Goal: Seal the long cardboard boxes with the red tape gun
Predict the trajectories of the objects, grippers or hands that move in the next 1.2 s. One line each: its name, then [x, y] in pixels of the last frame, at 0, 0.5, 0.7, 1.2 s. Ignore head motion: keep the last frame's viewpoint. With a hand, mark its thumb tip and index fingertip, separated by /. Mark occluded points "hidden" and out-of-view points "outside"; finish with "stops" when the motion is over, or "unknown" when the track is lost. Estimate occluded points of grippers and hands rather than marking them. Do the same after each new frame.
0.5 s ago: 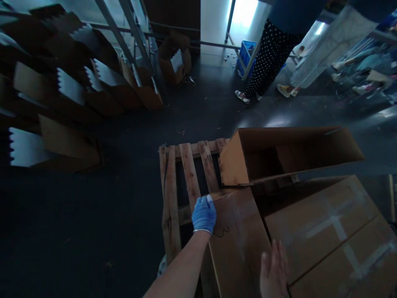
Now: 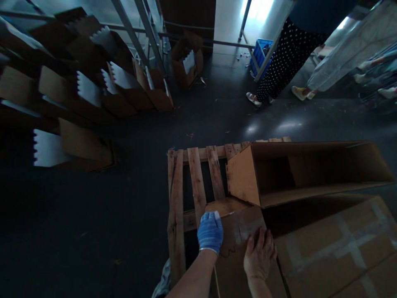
long closed cardboard box with a handwritten mark: [242, 255] [249, 274] [248, 277] [251, 266]
left hand: [216, 213]/[216, 216] [219, 219]/[218, 221] [220, 222]/[219, 224] [222, 217]/[221, 219]
right hand: [252, 240]/[263, 229] [252, 206]/[250, 207] [255, 211]/[252, 211] [287, 197]/[284, 195]

